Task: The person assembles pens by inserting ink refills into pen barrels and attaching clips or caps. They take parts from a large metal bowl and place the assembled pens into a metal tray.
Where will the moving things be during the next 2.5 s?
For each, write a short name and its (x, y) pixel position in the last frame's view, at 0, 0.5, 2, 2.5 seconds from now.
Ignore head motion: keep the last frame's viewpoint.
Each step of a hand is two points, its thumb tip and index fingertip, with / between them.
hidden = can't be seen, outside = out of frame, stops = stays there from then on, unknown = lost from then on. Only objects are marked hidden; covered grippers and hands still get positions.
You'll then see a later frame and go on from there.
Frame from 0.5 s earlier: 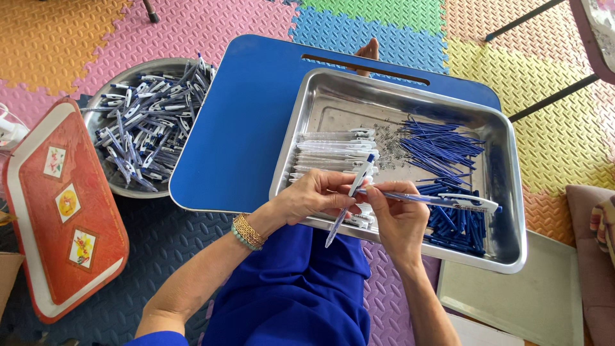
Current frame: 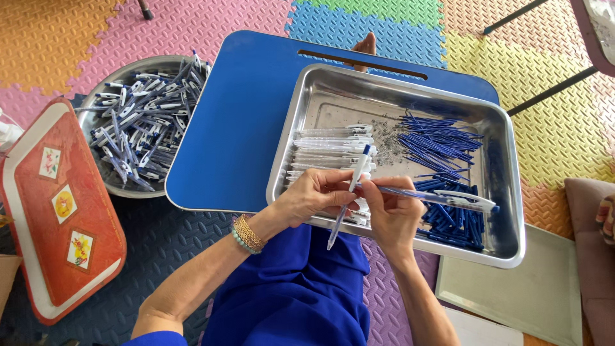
blue and white pen: (351, 195) (358, 193) (359, 208) (348, 145)
blue and white pen: (432, 197) (444, 210) (469, 149) (494, 140)
left hand: (356, 198)/(364, 170) (366, 193)/(373, 172) (376, 203)/(398, 179) (372, 147)/(375, 146)
right hand: (361, 184)/(370, 182) (385, 179)/(384, 187) (458, 146)/(449, 151) (482, 131)/(470, 138)

